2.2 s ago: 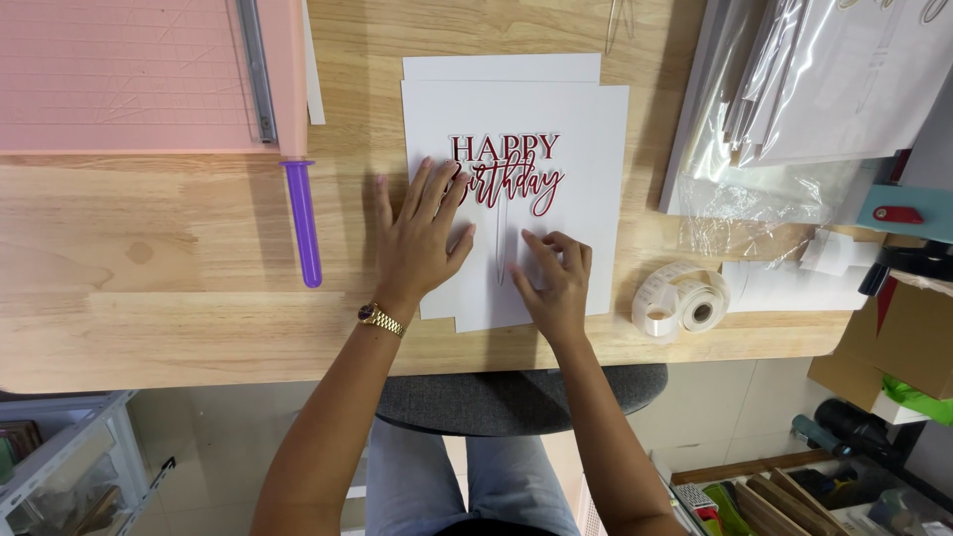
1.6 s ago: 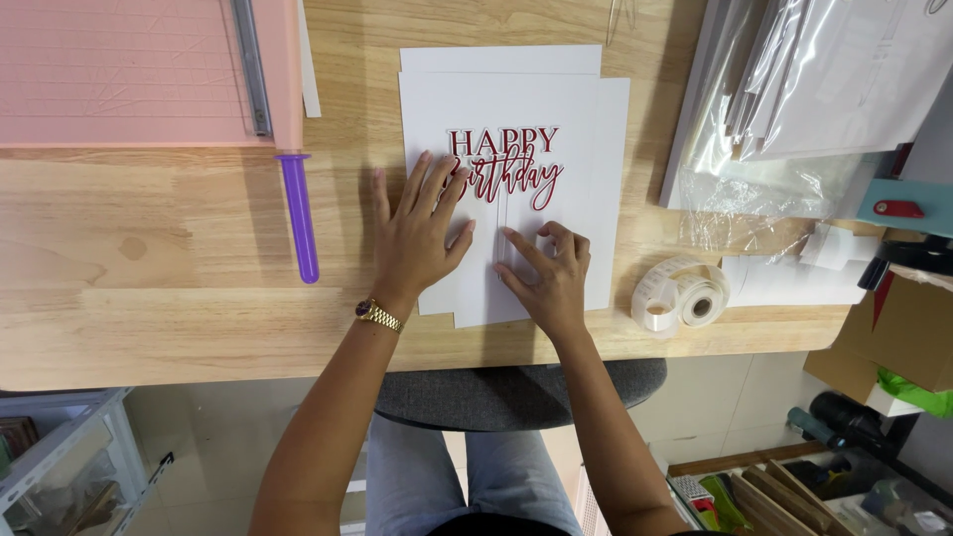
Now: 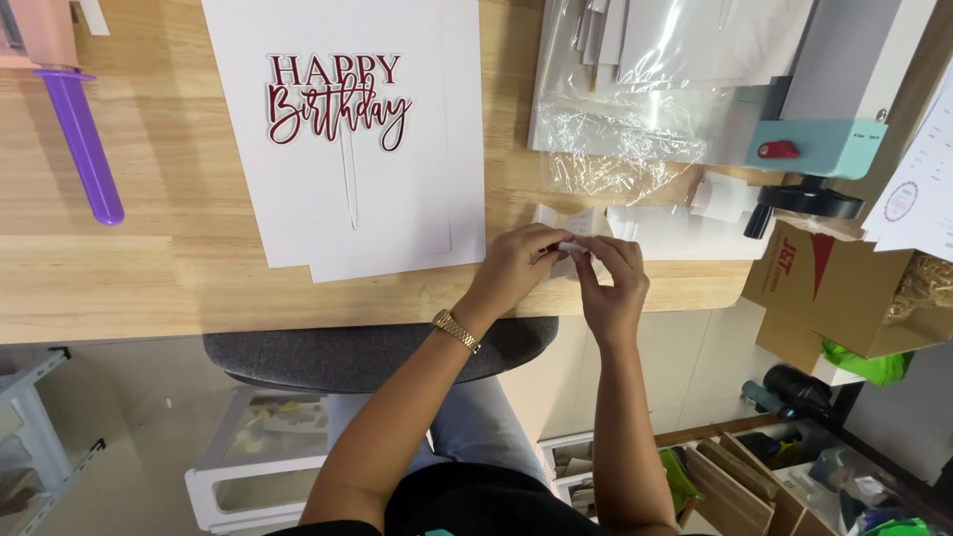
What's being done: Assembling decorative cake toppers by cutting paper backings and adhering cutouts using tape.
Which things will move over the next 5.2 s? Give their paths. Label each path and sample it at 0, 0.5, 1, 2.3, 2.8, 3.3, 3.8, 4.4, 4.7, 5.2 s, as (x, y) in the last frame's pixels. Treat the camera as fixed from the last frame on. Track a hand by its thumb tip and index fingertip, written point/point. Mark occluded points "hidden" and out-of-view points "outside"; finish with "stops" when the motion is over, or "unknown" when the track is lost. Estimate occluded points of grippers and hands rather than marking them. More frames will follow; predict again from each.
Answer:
small piece of clear tape: hidden hidden (402, 193) (356, 184) stops
left hand: (562, 252)/(576, 230) (537, 263)/(540, 210) (354, 203)/(340, 131) (354, 209)/(341, 130) (354, 207)/(340, 129) (358, 214)/(348, 132) (263, 242)/(243, 182) (455, 258)/(460, 194) (537, 143)/(509, 115) (567, 96)/(553, 72)
right hand: (573, 250)/(577, 237) (560, 246)/(561, 244) (407, 191)/(414, 186) (347, 181)/(356, 178) (370, 174)/(409, 156) (346, 186)/(394, 162) (546, 269)/(573, 256) (620, 147)/(632, 114) (653, 129)/(648, 109) (666, 117)/(662, 106)

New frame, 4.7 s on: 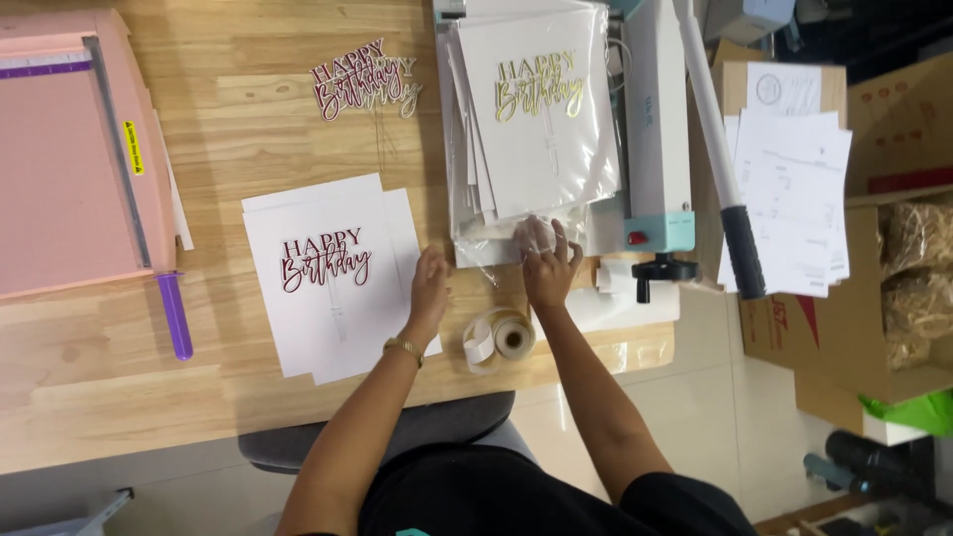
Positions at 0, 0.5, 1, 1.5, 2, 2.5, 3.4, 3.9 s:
clear plastic sleeve: hidden (534, 222) (525, 228) (537, 228) (546, 288) (640, 368) (267, 452) (224, 497)
left hand: (447, 263)/(432, 247) (468, 229)/(459, 215) (480, 238)/(478, 235) (478, 233)/(478, 230) (473, 235)/(480, 234) (455, 270)/(486, 250) (252, 515)/(247, 420) (154, 511)/(160, 444)
right hand: (530, 240)/(522, 229) (540, 231)/(535, 224) (537, 231)/(533, 233) (539, 250)/(538, 247) (626, 357)/(630, 362) (741, 423)/(731, 430) (282, 454)/(295, 465) (284, 450)/(301, 473)

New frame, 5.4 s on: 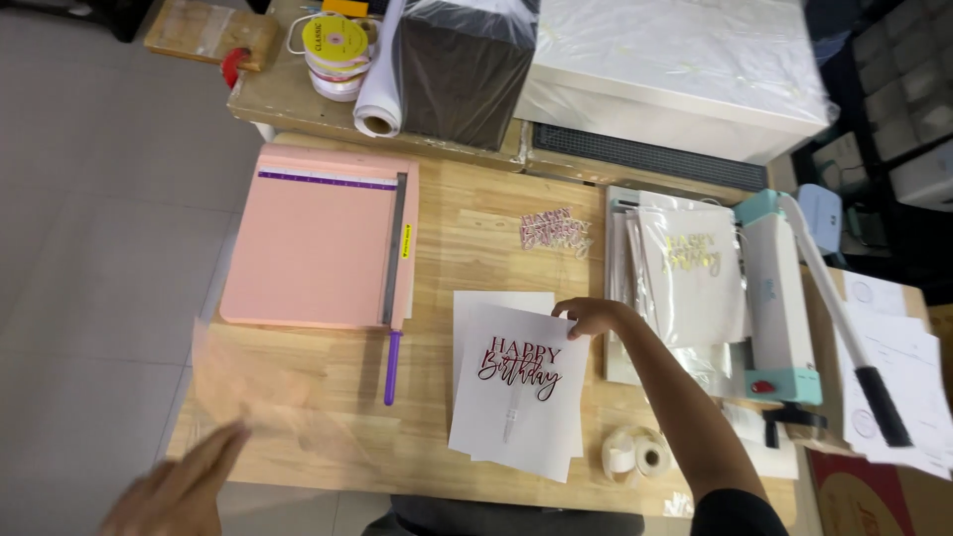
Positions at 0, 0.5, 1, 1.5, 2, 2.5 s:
red Happy Birthday cake topper: (520, 366) (628, 352) (551, 434) (562, 432) (507, 450) (530, 446)
white paper backing sheet: (520, 389) (608, 350) (537, 417) (549, 415) (484, 430) (516, 429)
small piece of clear tape: (512, 415) (567, 344) (523, 392) (532, 384) (464, 403) (496, 394)
clear plastic sleeve: (268, 395) (333, 217) (442, 325) (445, 297) (460, 307) (420, 288)
left hand: (187, 495)/(241, 433) (284, 242)/(304, 192) (391, 340)/(399, 320) (397, 331)/(403, 308) (411, 343)/(428, 318) (416, 369)/(435, 346)
right hand: (570, 340)/(555, 321) (681, 418)/(682, 380) (556, 492)/(557, 483) (569, 485)/(585, 466) (529, 523)/(535, 487) (538, 510)/(557, 488)

